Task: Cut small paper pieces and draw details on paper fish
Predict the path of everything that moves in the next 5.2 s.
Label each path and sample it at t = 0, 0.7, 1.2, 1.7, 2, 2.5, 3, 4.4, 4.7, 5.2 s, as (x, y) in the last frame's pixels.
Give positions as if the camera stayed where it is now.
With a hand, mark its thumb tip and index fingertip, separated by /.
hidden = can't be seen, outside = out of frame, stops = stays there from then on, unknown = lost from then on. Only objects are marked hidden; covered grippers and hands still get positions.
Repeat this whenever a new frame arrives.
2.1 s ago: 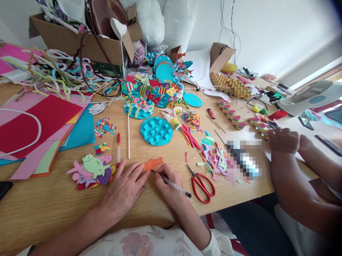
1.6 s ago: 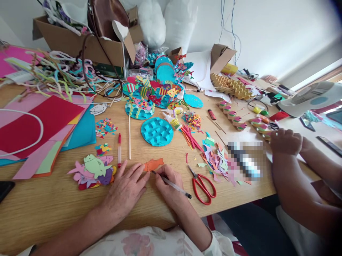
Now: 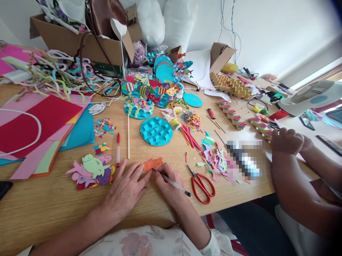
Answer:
left hand: (145, 182)/(151, 173) (147, 183)/(152, 172) (146, 183)/(152, 171) (147, 183)/(152, 171) (147, 183)/(153, 171) (148, 184)/(154, 170) (148, 184)/(154, 170) (149, 177)/(154, 171) stops

